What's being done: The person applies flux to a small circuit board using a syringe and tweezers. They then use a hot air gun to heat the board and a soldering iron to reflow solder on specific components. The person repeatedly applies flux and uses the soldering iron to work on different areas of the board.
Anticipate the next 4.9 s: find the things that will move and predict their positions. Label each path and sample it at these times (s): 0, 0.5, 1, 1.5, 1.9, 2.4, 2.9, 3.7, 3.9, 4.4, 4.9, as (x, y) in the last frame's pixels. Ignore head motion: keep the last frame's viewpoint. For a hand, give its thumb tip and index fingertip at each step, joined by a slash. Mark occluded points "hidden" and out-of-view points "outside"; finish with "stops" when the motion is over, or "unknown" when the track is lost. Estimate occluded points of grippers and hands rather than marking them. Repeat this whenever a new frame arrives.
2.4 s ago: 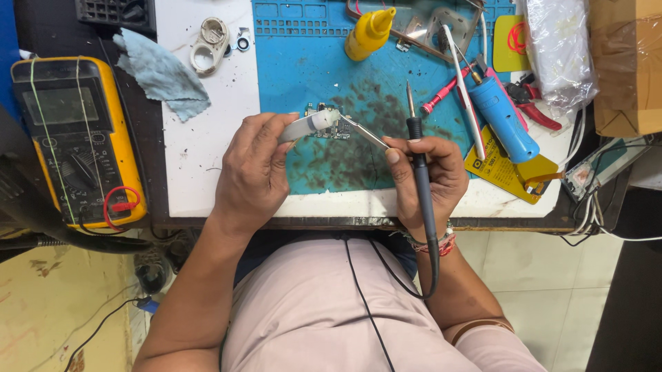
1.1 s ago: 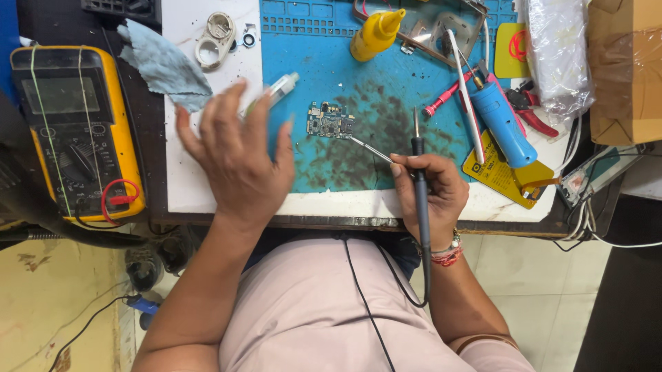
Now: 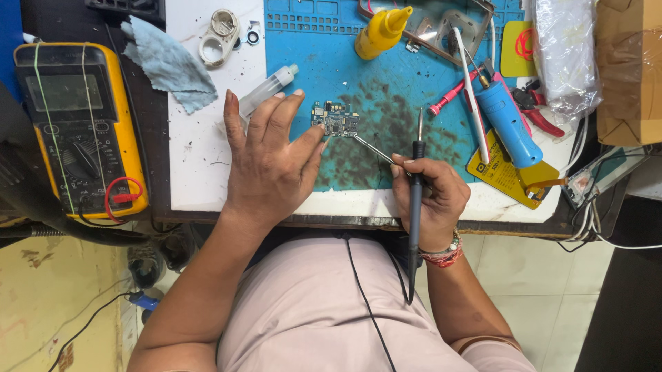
metal tweezers: (391, 161) (390, 161) (413, 118) stops
grey soldering iron: (416, 196) (416, 201) (438, 192) (405, 202) stops
left hand: (325, 147)/(320, 135) (324, 148)/(321, 135) (329, 148)/(329, 102) (334, 156)/(336, 141) stops
right hand: (396, 169)/(407, 162) (396, 170)/(409, 163) (415, 156)/(439, 134) (381, 179)/(391, 169) (377, 175)/(387, 169) stops

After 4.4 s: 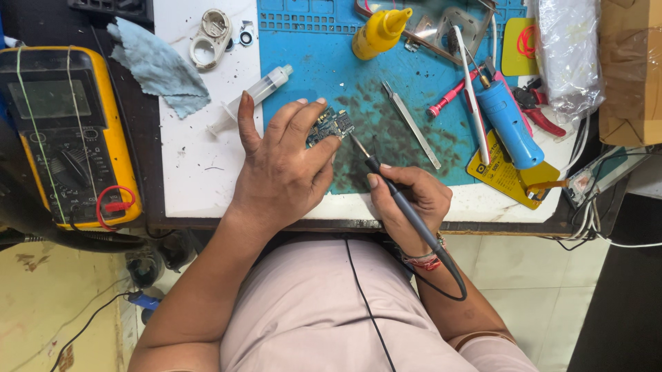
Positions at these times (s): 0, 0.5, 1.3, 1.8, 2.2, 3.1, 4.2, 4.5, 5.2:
left hand: (332, 157)/(333, 143) (332, 159)/(334, 145) (332, 157)/(333, 145) (333, 158)/(333, 146) (332, 159)/(333, 145) (332, 159)/(333, 145) (333, 159)/(335, 144) (332, 161)/(335, 145) (332, 158)/(324, 121)

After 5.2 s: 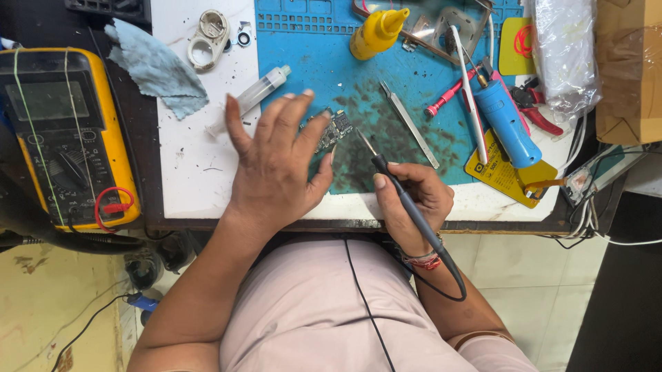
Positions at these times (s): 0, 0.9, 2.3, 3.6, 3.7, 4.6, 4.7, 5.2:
grey soldering iron: (405, 200) (394, 207) stops
left hand: (330, 157)/(321, 121) (324, 159)/(319, 149) stops
right hand: (382, 177)/(393, 166) (367, 187)/(377, 180) (364, 187)/(374, 179) (367, 184)/(376, 179) stops

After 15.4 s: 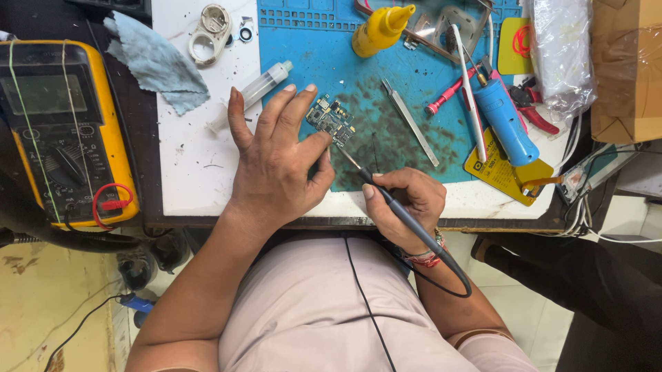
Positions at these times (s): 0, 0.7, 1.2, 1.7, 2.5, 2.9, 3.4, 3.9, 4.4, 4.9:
small circuit board: (330, 120) (330, 121) (336, 127) (335, 127) (328, 139) stops
left hand: (328, 153)/(322, 147) (328, 153)/(322, 146) (323, 156)/(337, 106) (333, 153)/(327, 109) (333, 162)/(316, 122) stops
right hand: (370, 185)/(378, 179) (367, 184)/(376, 178) (385, 181)/(395, 171) (376, 177)/(388, 168) (372, 179)/(381, 172) stops

